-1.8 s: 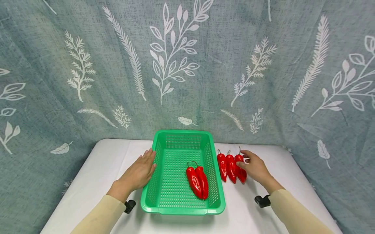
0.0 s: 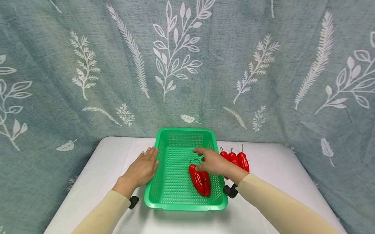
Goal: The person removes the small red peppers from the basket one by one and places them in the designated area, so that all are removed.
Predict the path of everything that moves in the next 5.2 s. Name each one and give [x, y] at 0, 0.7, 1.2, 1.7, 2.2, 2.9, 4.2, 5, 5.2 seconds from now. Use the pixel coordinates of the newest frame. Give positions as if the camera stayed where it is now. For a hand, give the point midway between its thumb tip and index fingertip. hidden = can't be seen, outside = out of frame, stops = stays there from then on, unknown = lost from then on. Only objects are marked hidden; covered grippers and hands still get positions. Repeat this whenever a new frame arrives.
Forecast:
small red pepper: [196, 180] [196, 180] [191, 184] [188, 187] [187, 189] [185, 179] [203, 161] [220, 154] [227, 153]
right hand: [198, 158] [190, 165] [186, 169] [186, 176] [185, 182] [184, 171] [203, 152] [221, 144] [227, 143]

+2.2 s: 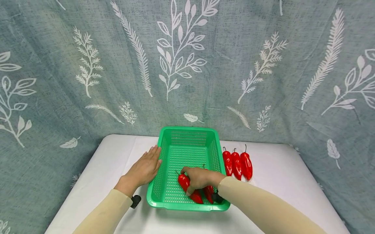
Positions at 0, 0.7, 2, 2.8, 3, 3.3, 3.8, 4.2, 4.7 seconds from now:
small red pepper: [189, 189] [188, 179] [207, 161] [224, 154] [230, 153] [238, 153] [253, 155] [259, 158] [261, 162]
right hand: [188, 182] [187, 170] [207, 152] [225, 144] [231, 143] [239, 143] [253, 145] [259, 149] [262, 153]

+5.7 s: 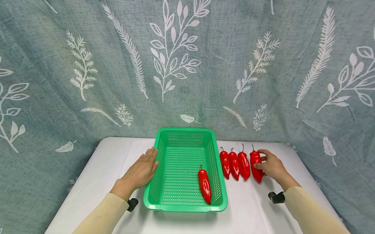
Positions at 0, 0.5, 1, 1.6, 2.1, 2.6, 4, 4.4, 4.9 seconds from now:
small red pepper: [204, 186] [204, 186] [204, 186] [204, 186] [204, 186] [204, 186] [204, 186] [204, 186] [198, 190]
right hand: [258, 157] [257, 157] [257, 158] [258, 157] [250, 154] [233, 152] [195, 169] [192, 175] [192, 175]

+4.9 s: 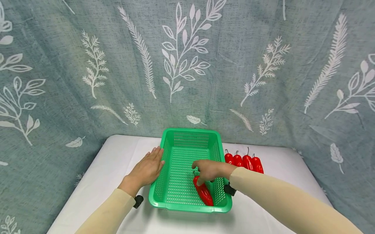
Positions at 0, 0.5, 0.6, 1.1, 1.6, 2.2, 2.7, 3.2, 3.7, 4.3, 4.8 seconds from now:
small red pepper: [203, 190] [198, 195] [197, 195] [194, 192] [193, 184] [201, 172] [212, 167] [229, 161] [250, 160] [261, 161] [265, 163]
right hand: [198, 176] [193, 186] [193, 188] [191, 185] [191, 176] [199, 163] [211, 158] [229, 150] [249, 148] [260, 150] [265, 152]

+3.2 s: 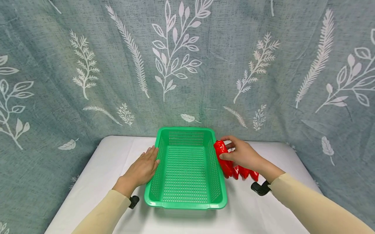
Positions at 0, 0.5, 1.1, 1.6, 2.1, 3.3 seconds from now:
small red pepper: [223, 158] [244, 156] [254, 157] [259, 159] [264, 161] hidden
right hand: [223, 147] [242, 145] [253, 146] [259, 148] [265, 152] unknown

